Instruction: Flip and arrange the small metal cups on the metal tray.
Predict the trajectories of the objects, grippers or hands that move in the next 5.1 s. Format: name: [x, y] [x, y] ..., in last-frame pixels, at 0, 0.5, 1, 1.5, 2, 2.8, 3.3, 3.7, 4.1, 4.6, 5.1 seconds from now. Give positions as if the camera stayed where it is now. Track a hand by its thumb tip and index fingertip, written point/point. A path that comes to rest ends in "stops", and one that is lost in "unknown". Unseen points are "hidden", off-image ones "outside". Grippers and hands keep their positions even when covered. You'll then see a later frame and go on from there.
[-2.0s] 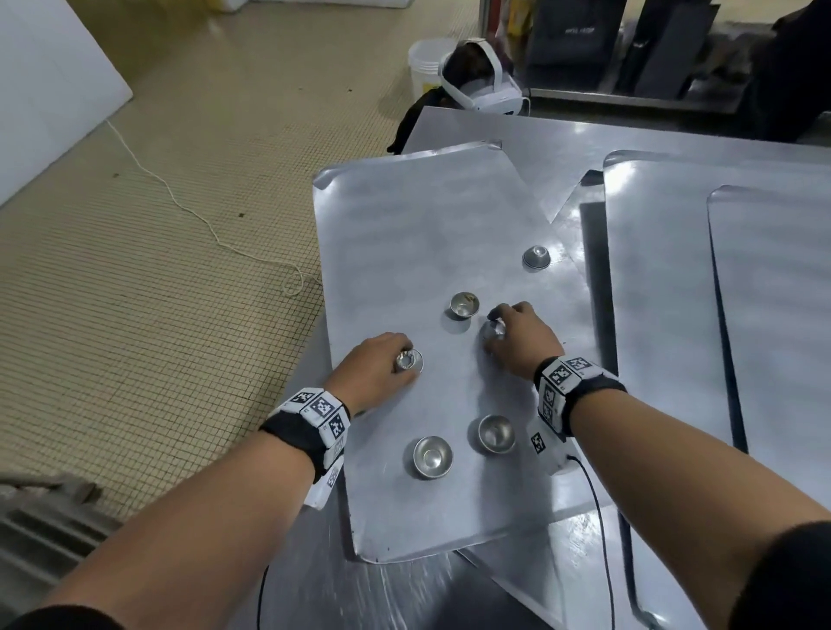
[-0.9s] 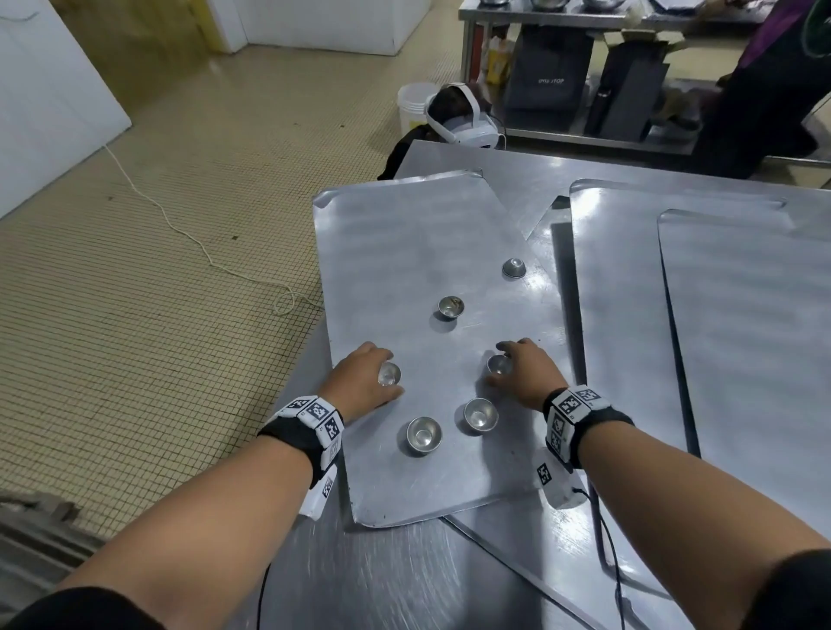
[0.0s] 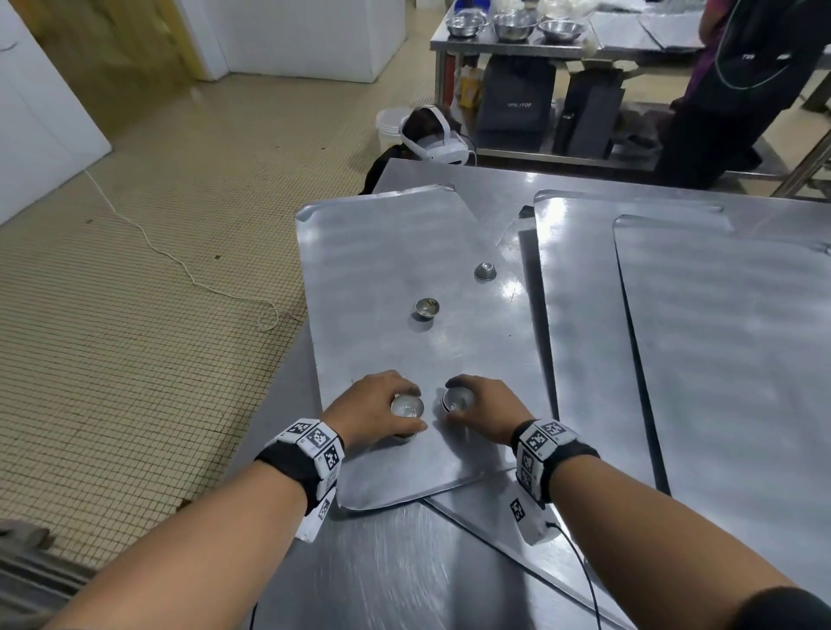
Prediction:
small metal cup: [406, 407] [405, 395] [413, 379] [412, 383] [412, 383] [412, 383] [412, 383] [412, 383] hidden hidden hidden
small metal cup: [458, 400] [457, 393] [471, 384] [470, 386] [470, 386] [470, 386] [470, 386] [470, 386] hidden hidden hidden
small tarnished metal cup: [427, 308] [427, 308] [427, 308] [427, 308] [425, 308] [420, 312] [408, 329] [402, 342] [411, 368] [411, 380] [406, 398]
small metal cup: [484, 271] [484, 271] [484, 271] [484, 271] [484, 268] [478, 295] [482, 322] [478, 335] [477, 370] [471, 385] [479, 404]
left hand: [427, 425]/[420, 396] [419, 411]/[414, 376] [430, 395]/[424, 356] [435, 316]/[424, 285] [435, 319]/[426, 301] [432, 325]/[422, 306] [419, 341]/[409, 322] [418, 352]/[406, 337] [425, 380]/[418, 359] [422, 397]/[416, 369] [416, 415]/[416, 386]
right hand: [444, 412]/[446, 386] [443, 406]/[448, 376] [449, 392]/[467, 362] [502, 298]/[512, 289] [488, 270]/[492, 258] [475, 301]/[475, 289] [474, 329]/[480, 305] [456, 349]/[470, 335] [458, 385]/[469, 365] [449, 400]/[461, 370] [459, 416]/[472, 389]

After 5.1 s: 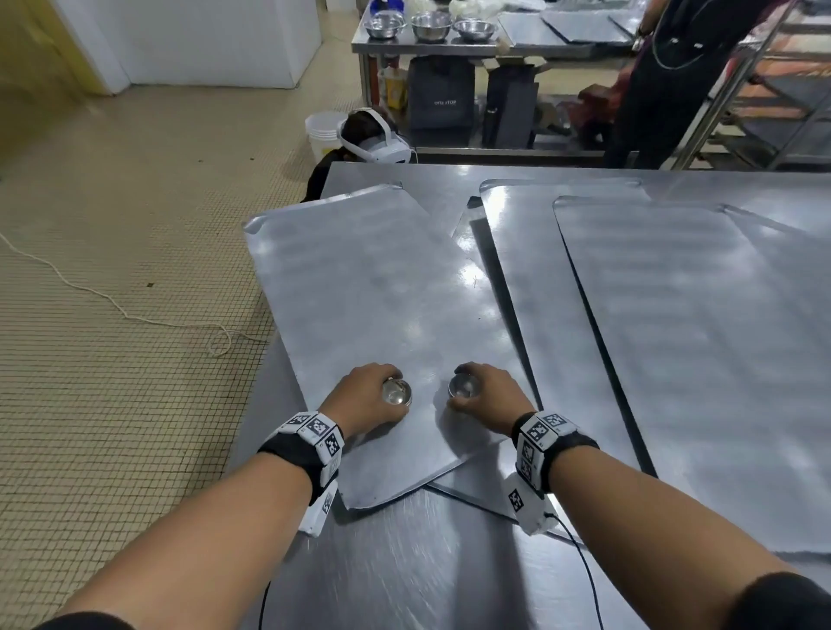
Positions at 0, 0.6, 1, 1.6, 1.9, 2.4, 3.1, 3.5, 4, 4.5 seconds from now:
small tarnished metal cup: [396, 391] [459, 400] [569, 426] [757, 470] outside outside outside outside outside outside
small metal cup: [465, 386] [533, 406] [654, 445] outside outside outside outside outside outside outside
left hand: [408, 406]/[402, 379] [471, 424]/[468, 390] [580, 453]/[575, 413] [765, 502]/[762, 457] outside outside outside outside outside outside
right hand: [449, 399]/[455, 372] [510, 421]/[519, 386] [622, 459]/[626, 420] [830, 516]/outside outside outside outside outside outside outside

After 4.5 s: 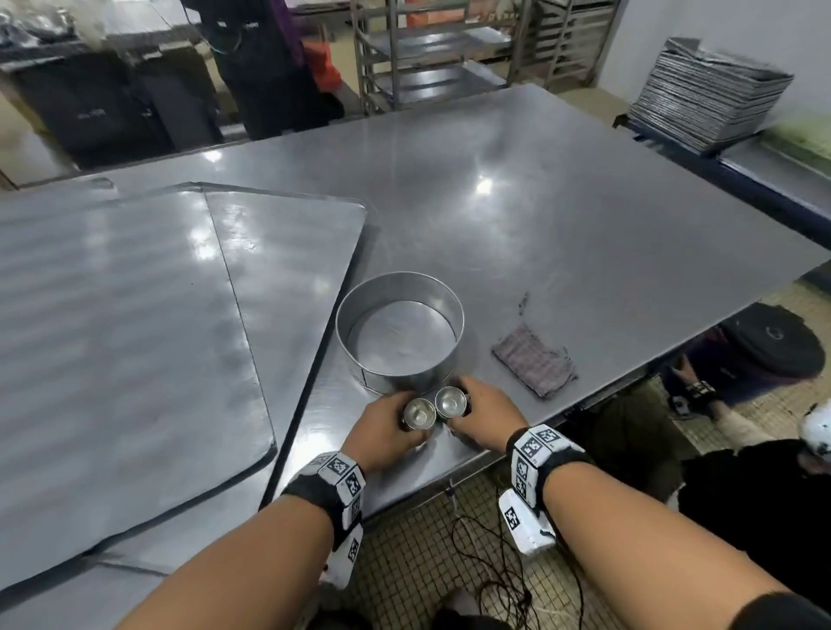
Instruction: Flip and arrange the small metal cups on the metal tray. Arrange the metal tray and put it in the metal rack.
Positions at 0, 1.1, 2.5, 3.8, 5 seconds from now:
large flat metal tray: [104, 357] [104, 357] [104, 357] [104, 354] [209, 326]
left hand: [434, 431]/[425, 411] [386, 377]/[365, 368] [117, 416]/[83, 393] outside [105, 312]/[93, 311]
right hand: [451, 419]/[445, 396] [430, 372]/[448, 360] [221, 367]/[245, 338] [206, 329]/[226, 308] [299, 341]/[310, 329]

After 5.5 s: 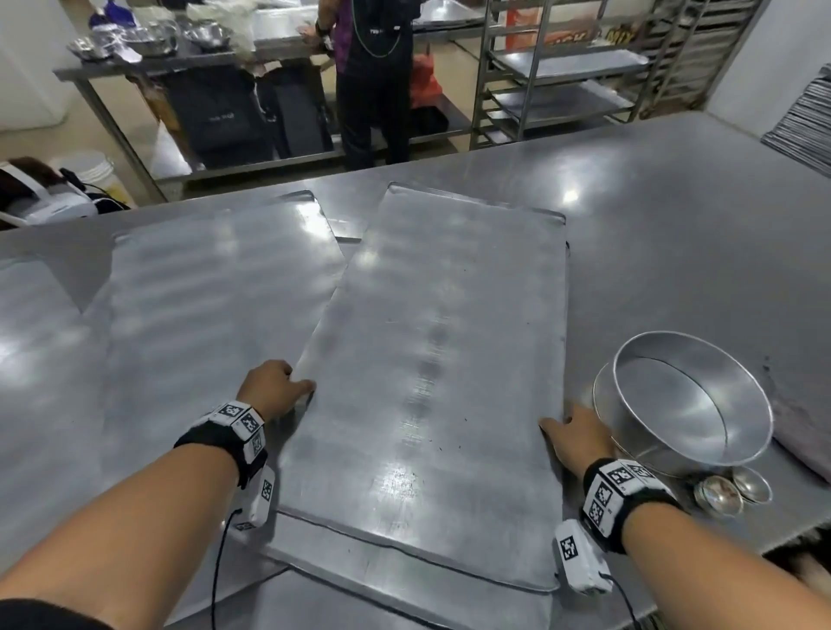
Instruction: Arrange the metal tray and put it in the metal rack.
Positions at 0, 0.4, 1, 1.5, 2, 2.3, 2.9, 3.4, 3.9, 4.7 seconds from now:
large flat metal tray: [439, 357] [426, 376] [398, 433] [434, 487] [429, 520] [420, 550] [418, 544] [412, 537] [414, 561] [424, 599]
large flat metal tray: [403, 578] [403, 578] outside outside outside outside outside outside outside outside
left hand: [312, 384]/[295, 388] [294, 436]/[274, 425] [276, 570]/[239, 555] outside outside outside outside outside outside outside
right hand: [546, 419]/[549, 413] [541, 446]/[544, 438] [537, 451]/[538, 443] [542, 612]/[529, 564] outside outside outside/[618, 572] outside/[609, 575] outside/[623, 573] outside/[623, 606]

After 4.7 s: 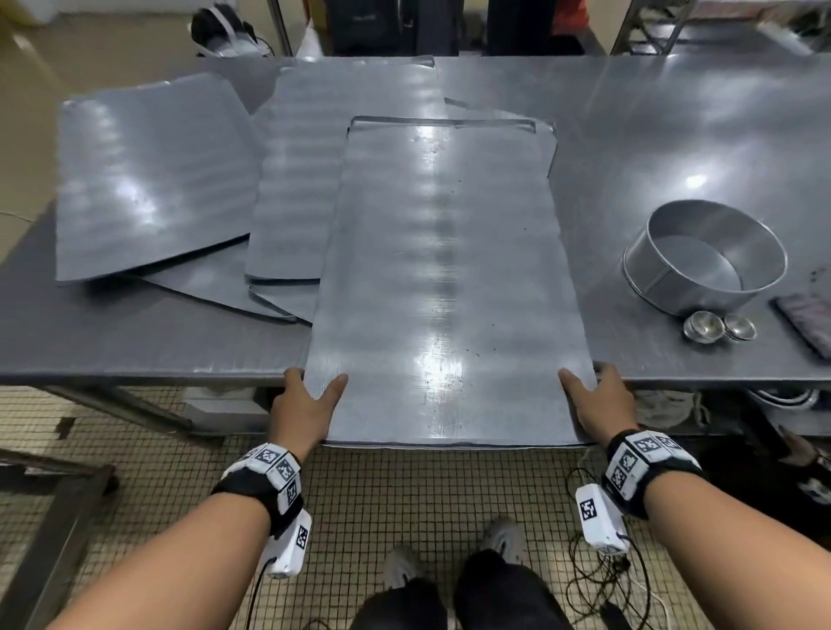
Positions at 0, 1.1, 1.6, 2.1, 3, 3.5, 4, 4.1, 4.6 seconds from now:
large flat metal tray: [448, 266] [451, 283] [469, 294] [447, 247] outside hidden hidden hidden outside
large flat metal tray: [448, 446] [453, 483] [489, 492] [492, 457] [288, 474] outside outside outside outside
left hand: [345, 375]/[308, 377] [338, 353]/[315, 360] [349, 369]/[328, 374] [307, 348]/[290, 364] outside unknown
right hand: [562, 370]/[588, 368] [575, 362]/[588, 367] [607, 350]/[616, 354] [597, 286]/[598, 289] [303, 158]/[312, 165] outside outside outside outside

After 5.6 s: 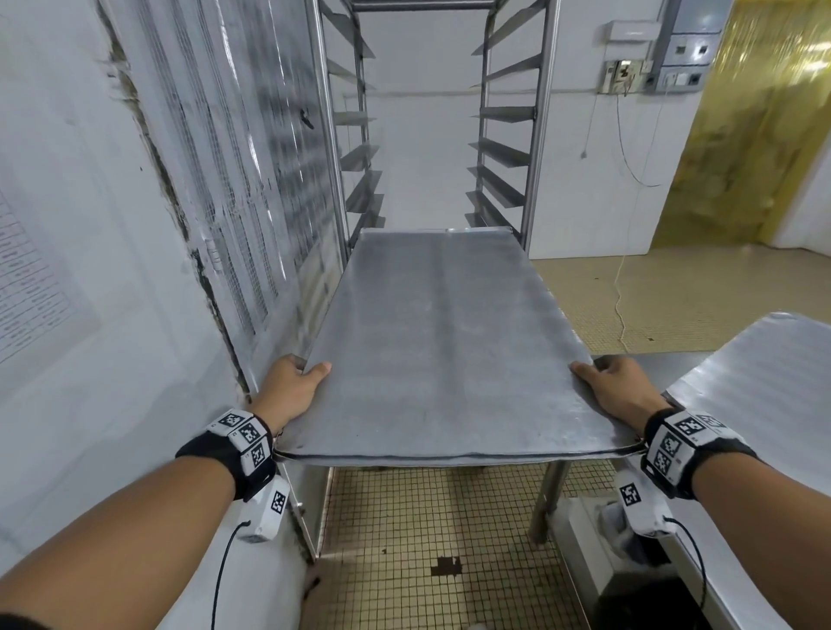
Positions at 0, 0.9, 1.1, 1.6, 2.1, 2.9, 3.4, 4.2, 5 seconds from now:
large flat metal tray: [444, 331] [437, 277] [436, 266] [435, 252] [432, 243] [434, 234] [437, 219] [431, 203] [425, 199]
large flat metal tray: [454, 461] [443, 379] [444, 361] [441, 332] [430, 314] hidden hidden hidden hidden
left hand: [328, 361]/[313, 369] [351, 307]/[333, 311] [356, 293]/[339, 299] [359, 274]/[341, 278] [378, 274]/[353, 267] [402, 296]/[394, 285] [407, 274]/[399, 271] [405, 250]/[398, 251] [407, 241]/[399, 244]
right hand: [572, 363]/[585, 389] [528, 304]/[540, 309] [522, 292]/[532, 300] [516, 271]/[527, 281] [496, 305]/[504, 280] [485, 296]/[489, 292] [469, 270]/[470, 268] [459, 245]/[460, 246] [458, 240]/[459, 239]

